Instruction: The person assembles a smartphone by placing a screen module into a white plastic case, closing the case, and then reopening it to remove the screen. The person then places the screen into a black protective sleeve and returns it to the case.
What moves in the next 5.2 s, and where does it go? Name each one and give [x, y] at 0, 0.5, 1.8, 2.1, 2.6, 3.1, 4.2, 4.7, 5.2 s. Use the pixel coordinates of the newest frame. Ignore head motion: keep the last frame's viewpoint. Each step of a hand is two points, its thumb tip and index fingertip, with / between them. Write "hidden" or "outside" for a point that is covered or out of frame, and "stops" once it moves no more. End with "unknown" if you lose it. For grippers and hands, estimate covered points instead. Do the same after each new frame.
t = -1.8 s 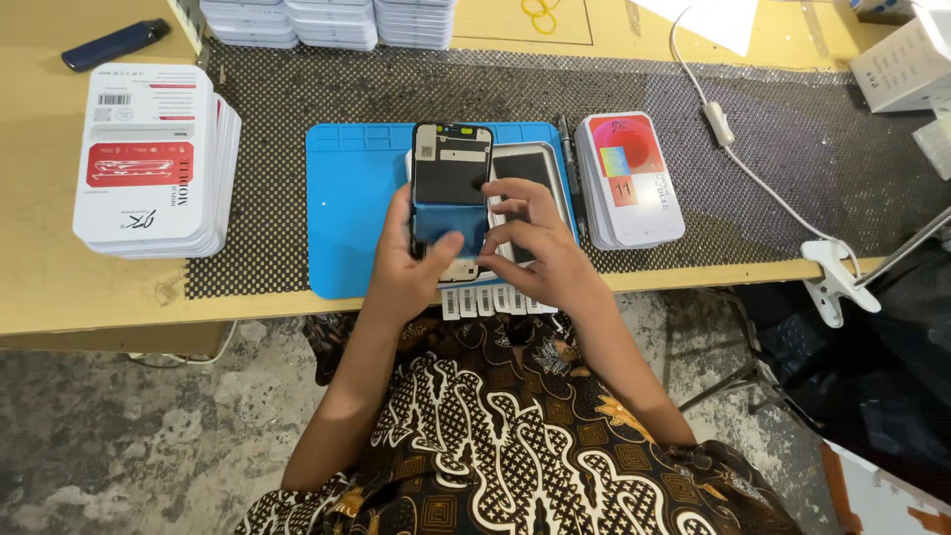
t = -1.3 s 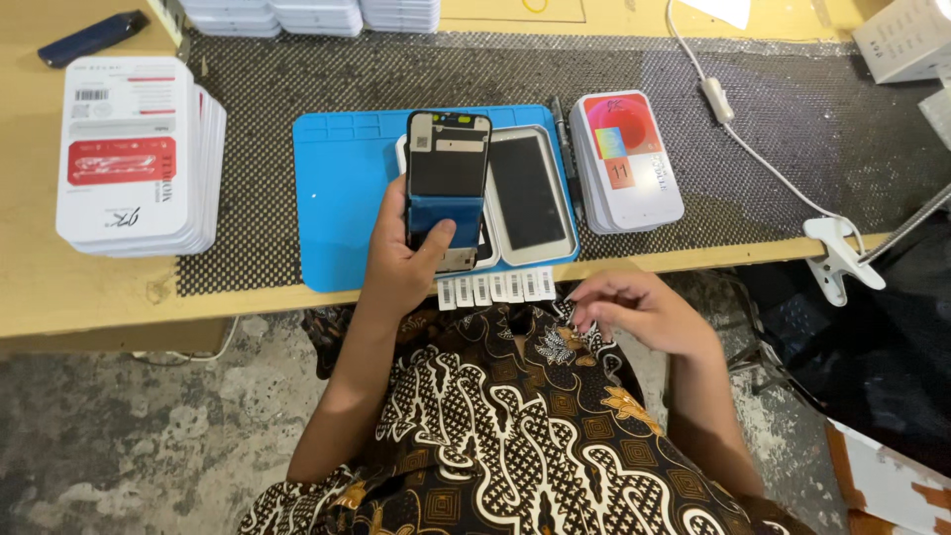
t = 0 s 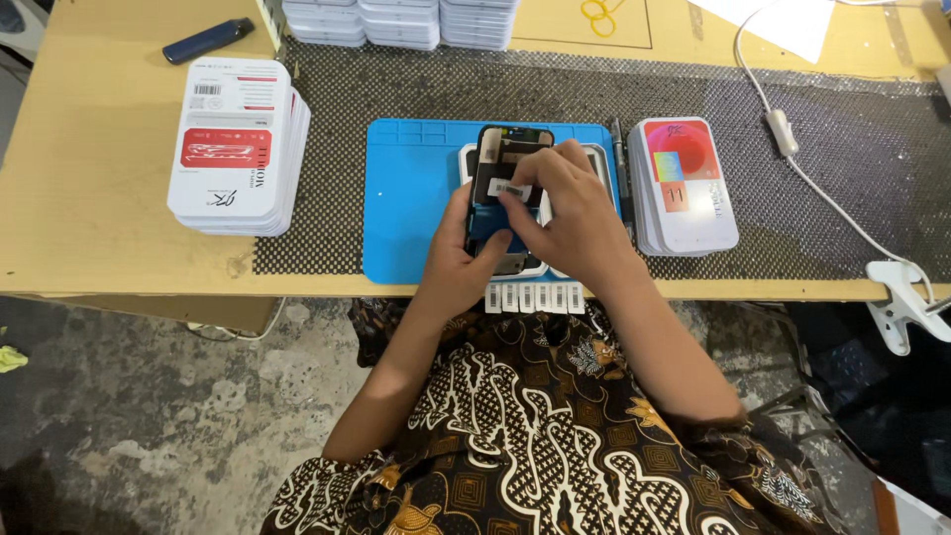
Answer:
pen with black grip: [623, 175] [623, 175] [623, 175] [630, 165] [644, 146] [660, 123] [624, 234] stops
right hand: [508, 197]/[517, 183] [505, 186]/[518, 180] [632, 141]/[626, 121] [630, 154]/[620, 149] [612, 179]/[618, 133] [639, 142]/[643, 136] [544, 216]/[558, 206] [540, 209]/[556, 212] [542, 207]/[556, 212]

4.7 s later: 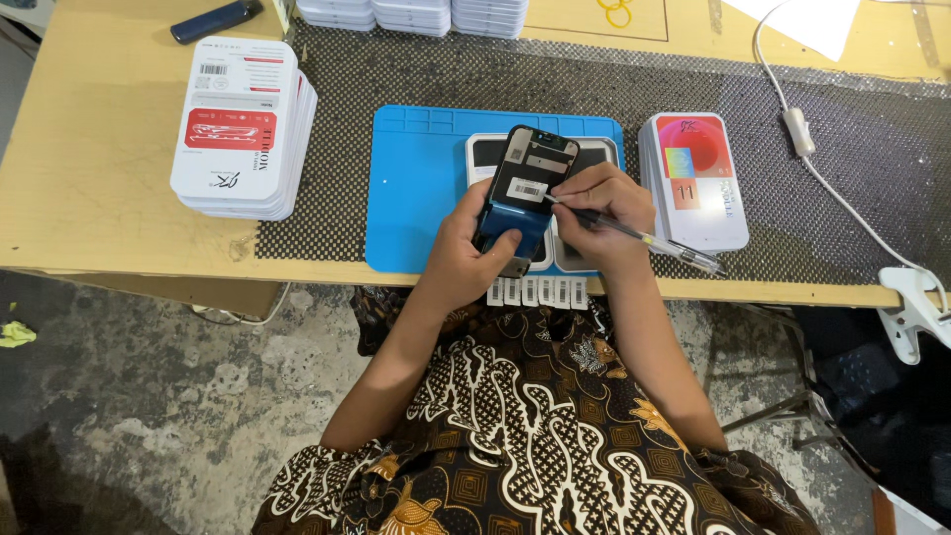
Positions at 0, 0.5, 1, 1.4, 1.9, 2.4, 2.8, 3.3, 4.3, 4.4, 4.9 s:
phone screen module: [523, 199] [524, 200] [524, 201] [524, 199] [523, 202] [522, 201] [516, 199] [519, 199] [514, 196] [513, 199] [510, 175]
small barcode sticker: [526, 189] [527, 190] [526, 190] [525, 190] [526, 193] [525, 192] [519, 187] [522, 187] [516, 184] [515, 186] [507, 156]
pen with black grip: [636, 233] [635, 235] [635, 234] [639, 230] [634, 235] [634, 237] [735, 195] [642, 185] stops
left hand: [518, 233]/[518, 182] [516, 232]/[517, 182] [517, 234]/[517, 183] [515, 230]/[514, 181] [515, 234]/[516, 183] [514, 235]/[515, 183] [514, 230]/[510, 179] [518, 228]/[512, 178] [504, 218]/[512, 176] [507, 224]/[510, 178] [505, 228]/[494, 151]
right hand: [548, 201]/[564, 204] [549, 199]/[563, 205] [547, 200]/[563, 206] [550, 200]/[564, 206] [548, 201]/[565, 206] [549, 203]/[566, 211] [635, 178]/[635, 213] [642, 211]/[656, 185] [527, 281]/[520, 215] [531, 277]/[530, 210] [544, 263]/[551, 202]

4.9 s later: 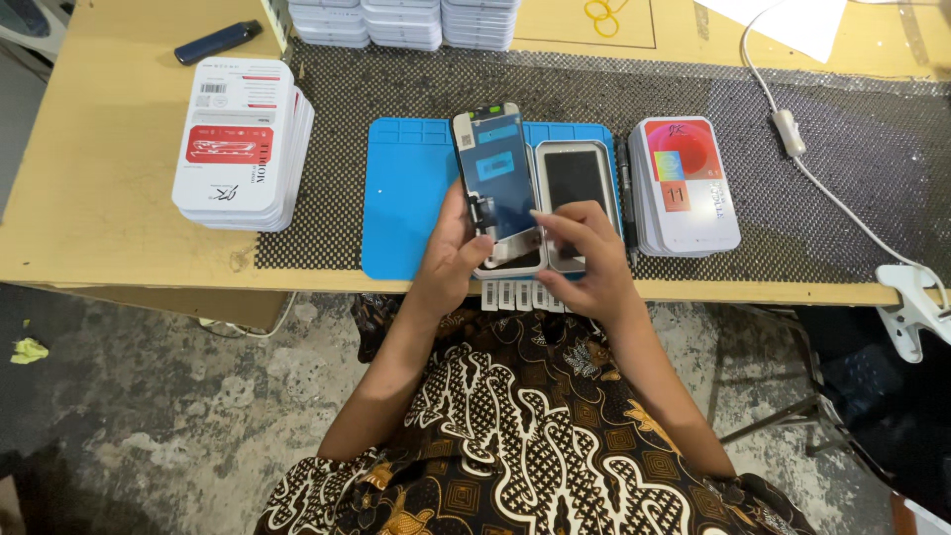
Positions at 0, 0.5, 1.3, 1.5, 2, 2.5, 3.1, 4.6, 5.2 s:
phone screen module: [498, 183] [545, 176] [498, 194] [503, 201] [494, 205] [492, 204] [496, 207] [492, 198] [490, 200]
left hand: [494, 234]/[482, 160] [511, 207]/[511, 140] [469, 211]/[472, 174] [477, 212]/[482, 178] [480, 212]/[480, 174] [492, 213]/[486, 182] [479, 237]/[490, 196] [478, 253]/[489, 261] [490, 266]/[491, 276]
right hand: [534, 268]/[540, 209] [561, 233]/[576, 186] [551, 232]/[544, 223] [547, 233]/[541, 235] [542, 246]/[533, 246] [519, 260]/[520, 239] [516, 270]/[525, 235] [516, 265]/[515, 237] [514, 268]/[515, 240]

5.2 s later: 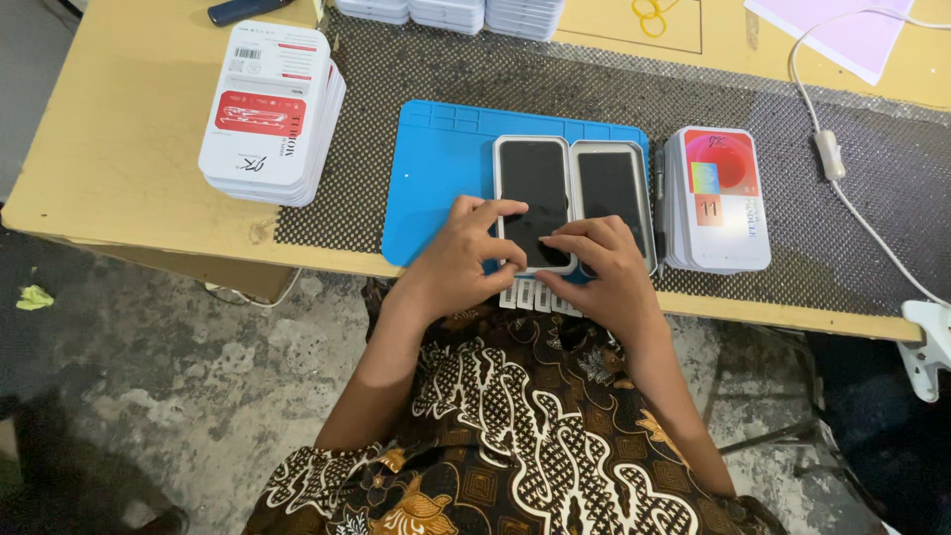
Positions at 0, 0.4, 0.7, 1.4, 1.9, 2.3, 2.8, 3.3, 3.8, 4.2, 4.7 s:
white case lid with red print: [612, 199] [612, 199] [612, 199] [615, 211] [655, 186] [576, 178] [533, 191] [535, 202] stops
left hand: [513, 264]/[514, 275] [513, 257]/[512, 273] [503, 252]/[502, 268] [507, 263]/[523, 220] [520, 267]/[516, 186] [532, 274]/[519, 189] [507, 263]/[520, 218] [506, 271]/[516, 237] [502, 271]/[520, 241] [508, 266]/[519, 242] [516, 272]/[520, 246]
right hand: [537, 268]/[542, 240] [536, 267]/[541, 239] [537, 265]/[542, 237] [599, 285]/[593, 271] [663, 257]/[699, 195] [592, 241]/[616, 233] [556, 258]/[564, 246] [564, 273]/[557, 249] [564, 272]/[556, 253] [559, 270]/[555, 252] [556, 261]/[555, 254]

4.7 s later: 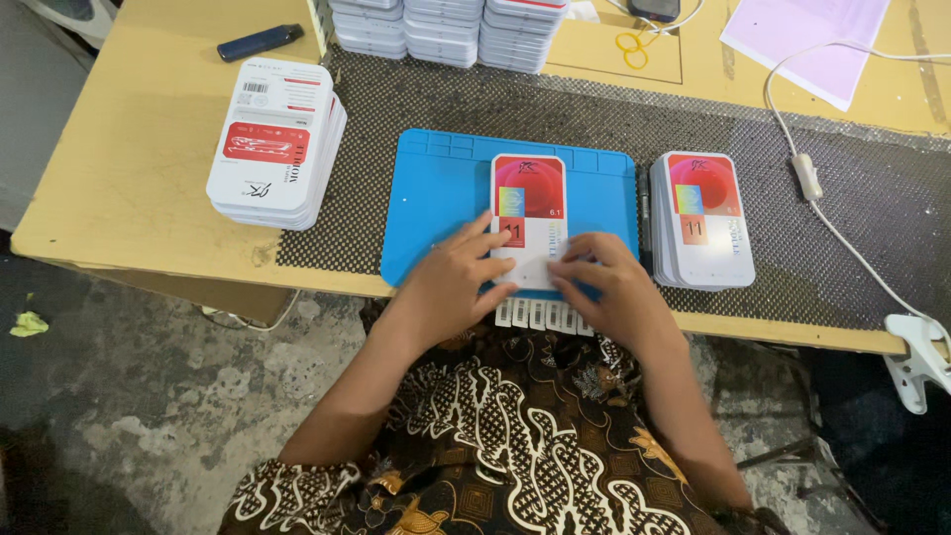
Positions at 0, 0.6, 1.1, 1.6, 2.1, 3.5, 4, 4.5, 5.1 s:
white case lid with red print: [529, 223] [527, 219] [577, 220] [738, 215] [723, 218] stops
white case with red labels: [270, 135] [270, 135] [270, 135] [270, 135] [270, 135] [270, 135] [270, 135] [258, 155] [315, 201]
left hand: [514, 291]/[516, 266] [518, 261]/[499, 196] [559, 301]/[552, 250] [691, 327]/[701, 257] [683, 320]/[689, 256] [548, 330]/[578, 280] [323, 213]/[311, 192] [308, 220]/[261, 201] [333, 272]/[300, 248]
right hand: [551, 280]/[551, 273] [546, 246]/[554, 193] [546, 311]/[591, 227] [682, 284]/[735, 230] [667, 291]/[719, 229] [690, 290]/[747, 229] [589, 290]/[582, 266] [591, 281]/[579, 273] [593, 286]/[587, 264]

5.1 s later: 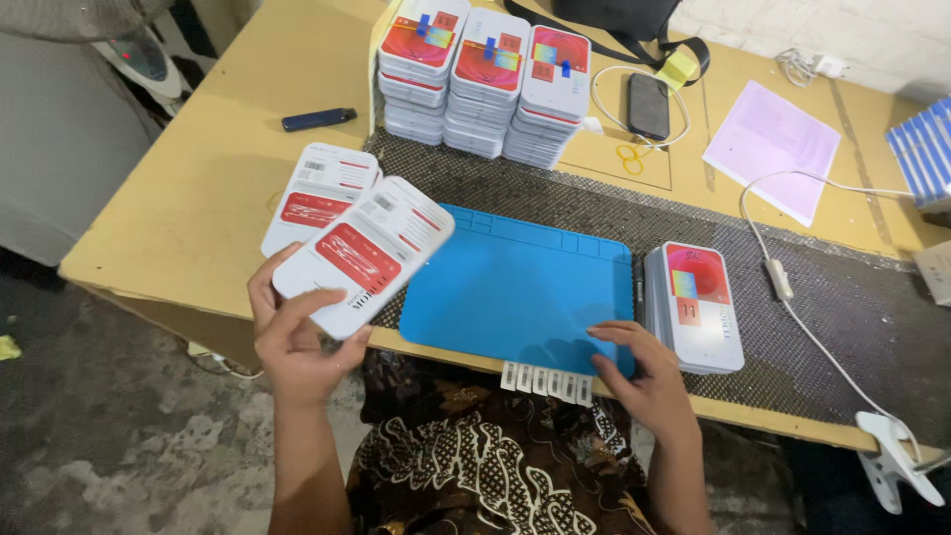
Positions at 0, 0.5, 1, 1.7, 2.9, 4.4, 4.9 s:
white case with red labels: [364, 256] [506, 319] [533, 324] [556, 290] stops
left hand: [366, 319]/[342, 295] [451, 355]/[452, 315] [473, 304]/[481, 258] [548, 336]/[544, 274] [527, 357]/[530, 301] [518, 359]/[534, 297] [518, 360]/[534, 294]
right hand: [594, 357]/[589, 336] [577, 386]/[599, 336] [575, 371]/[579, 339] [554, 372]/[567, 310] [545, 365]/[553, 312] stops

